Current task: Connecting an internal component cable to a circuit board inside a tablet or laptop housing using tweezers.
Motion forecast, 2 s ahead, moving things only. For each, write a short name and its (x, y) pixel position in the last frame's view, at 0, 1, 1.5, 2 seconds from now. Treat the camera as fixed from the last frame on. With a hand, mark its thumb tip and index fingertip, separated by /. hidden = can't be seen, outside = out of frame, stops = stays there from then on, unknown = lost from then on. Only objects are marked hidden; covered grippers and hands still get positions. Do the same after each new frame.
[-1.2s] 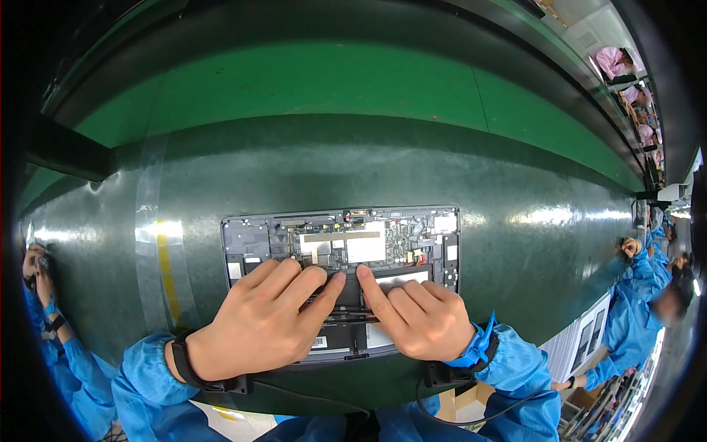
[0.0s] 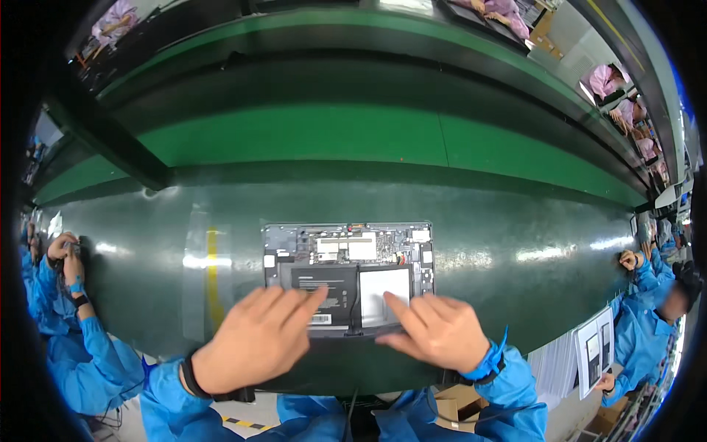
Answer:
black tweezers: (377, 329) (241, 280) (244, 268) (242, 269)
left hand: (298, 328)/(321, 292) (228, 340)/(212, 315) (236, 330)/(225, 304) (237, 330)/(230, 303)
right hand: (390, 333)/(396, 294) (236, 288)/(241, 277) (237, 268)/(245, 262) (235, 270)/(242, 262)

